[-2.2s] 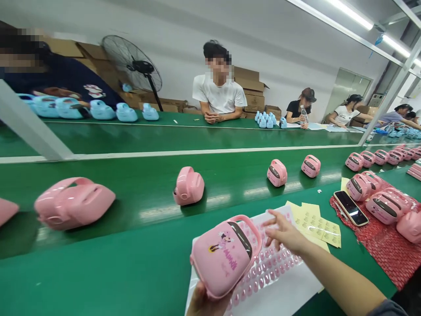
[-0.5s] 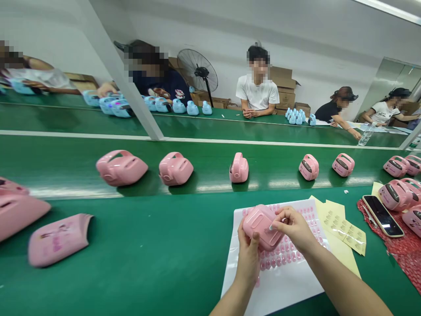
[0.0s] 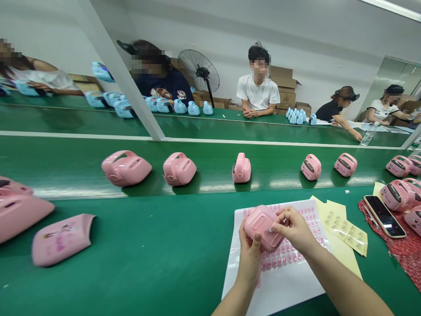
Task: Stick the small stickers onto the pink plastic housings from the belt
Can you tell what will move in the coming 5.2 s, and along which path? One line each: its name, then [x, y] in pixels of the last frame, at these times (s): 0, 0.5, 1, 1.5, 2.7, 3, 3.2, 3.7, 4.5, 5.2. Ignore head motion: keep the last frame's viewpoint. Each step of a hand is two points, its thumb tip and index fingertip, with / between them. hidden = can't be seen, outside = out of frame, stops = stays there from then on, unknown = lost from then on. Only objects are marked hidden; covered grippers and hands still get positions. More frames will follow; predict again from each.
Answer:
pink plastic housing with handle: [264, 227] [253, 224] [242, 222] [246, 224] [240, 224] [248, 221] [264, 222] [277, 233] [275, 231] [288, 207]
left hand: [257, 230]/[250, 215] [237, 218]/[246, 209] [221, 223]/[241, 209] [227, 226]/[245, 210] [220, 228]/[234, 210] [229, 222]/[240, 210] [271, 237]/[250, 210] [280, 253]/[271, 218] [279, 251]/[268, 217] [276, 239]/[269, 214]
right hand: [270, 227]/[273, 227] [286, 202]/[284, 192] [275, 206]/[281, 190] [255, 221]/[266, 198] [281, 206]/[271, 189] [280, 205]/[277, 189] [283, 197]/[288, 176] [285, 224]/[270, 193] [284, 225]/[280, 197] [297, 191]/[297, 180]

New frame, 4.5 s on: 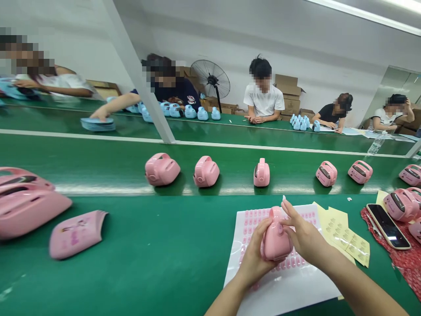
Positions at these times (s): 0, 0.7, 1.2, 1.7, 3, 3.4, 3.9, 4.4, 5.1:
pink plastic housing with handle: [276, 236] [289, 213] [305, 174] [311, 170] stops
pink plastic housing with handle: [262, 173] [262, 173] [262, 173] [259, 180] [262, 227] stops
left hand: [279, 257]/[270, 222] [277, 244]/[271, 219] [298, 261]/[296, 243] [294, 252]/[295, 238] [238, 223]/[251, 211] [237, 222]/[251, 211] [239, 220]/[254, 209] [241, 220]/[253, 210] [242, 221]/[254, 211]
right hand: [285, 230]/[282, 202] [299, 196]/[299, 185] [307, 167]/[317, 157] [267, 175]/[274, 169] [337, 215]/[336, 218] [335, 218]/[336, 221] stops

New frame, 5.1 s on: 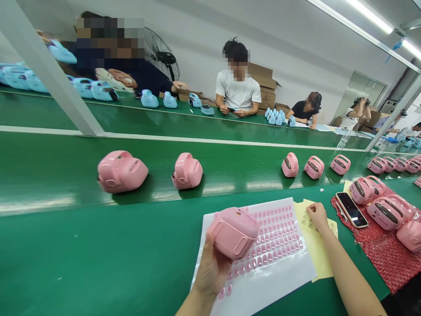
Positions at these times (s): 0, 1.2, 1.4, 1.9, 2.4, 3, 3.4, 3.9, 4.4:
left hand: [211, 227]/[226, 214] [214, 228]/[227, 214] [214, 227]/[227, 214] [215, 228]/[229, 216] [214, 226]/[226, 216] [228, 232]/[229, 218] [230, 233]/[227, 220] [226, 235]/[230, 223] [226, 234]/[231, 225]
right hand: [308, 208]/[308, 211] [310, 209]/[309, 211] [309, 208]/[309, 211] [308, 208]/[308, 212] [308, 212]/[308, 214] [294, 208]/[294, 209] [247, 231]/[251, 230] [245, 232]/[249, 233] [246, 234]/[246, 236]

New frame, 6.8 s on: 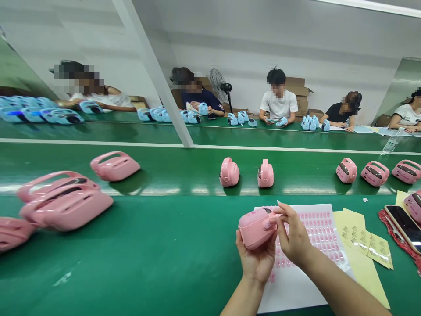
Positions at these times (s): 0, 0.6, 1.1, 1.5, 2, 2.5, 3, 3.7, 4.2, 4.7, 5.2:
pink plastic housing with handle: [259, 226] [244, 223] [283, 230] [291, 239] [291, 240] [291, 238] [290, 237] [291, 239] [296, 228] [310, 169] [320, 168]
left hand: [243, 230]/[260, 216] [228, 227]/[240, 211] [287, 252]/[272, 214] [292, 261]/[287, 223] [296, 260]/[290, 222] [292, 259]/[286, 221] [293, 260]/[285, 222] [293, 261]/[289, 223] unknown
right hand: [279, 222]/[277, 204] [285, 210]/[278, 192] [295, 210]/[301, 188] [297, 232]/[292, 200] [299, 234]/[288, 204] [300, 226]/[301, 197] [299, 232]/[301, 207] [292, 228]/[300, 195] [298, 202]/[298, 191] [308, 160]/[311, 157] [292, 172]/[300, 162]

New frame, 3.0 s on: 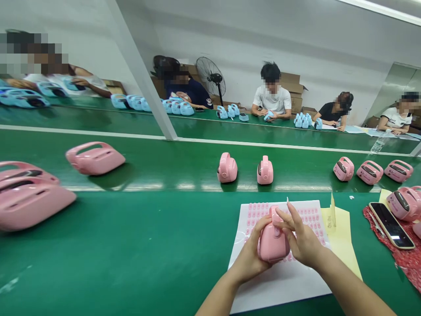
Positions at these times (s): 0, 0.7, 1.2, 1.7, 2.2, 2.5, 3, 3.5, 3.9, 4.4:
pink plastic housing with handle: [274, 237] [275, 238] [280, 227] [299, 167] [309, 167] stops
pink plastic housing with handle: [265, 171] [265, 171] [265, 171] [265, 171] [263, 171] [253, 218] [259, 223] stops
right hand: [285, 231]/[287, 206] [278, 226]/[288, 193] [286, 200]/[286, 189] [298, 159]/[301, 155] [281, 170]/[291, 160] [278, 204]/[280, 194] [330, 210]/[331, 212] [329, 218]/[329, 220] [327, 215]/[331, 219] [270, 224]/[274, 225]

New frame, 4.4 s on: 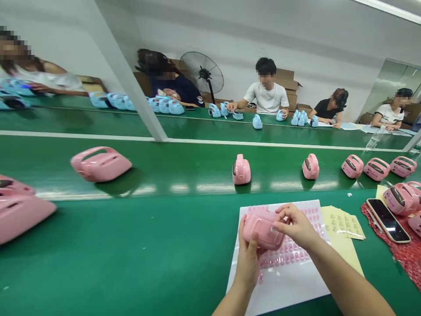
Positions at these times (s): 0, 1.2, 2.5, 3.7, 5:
pink plastic housing with handle: [264, 227] [259, 227] [236, 223] [233, 224] [275, 240]
left hand: [255, 228]/[246, 213] [249, 227]/[247, 217] [220, 229]/[238, 208] [215, 234]/[231, 214] [284, 265]/[276, 220]
right hand: [271, 226]/[275, 226] [276, 216]/[275, 218] [260, 209]/[273, 194] [266, 210]/[266, 190] [285, 215]/[285, 196]

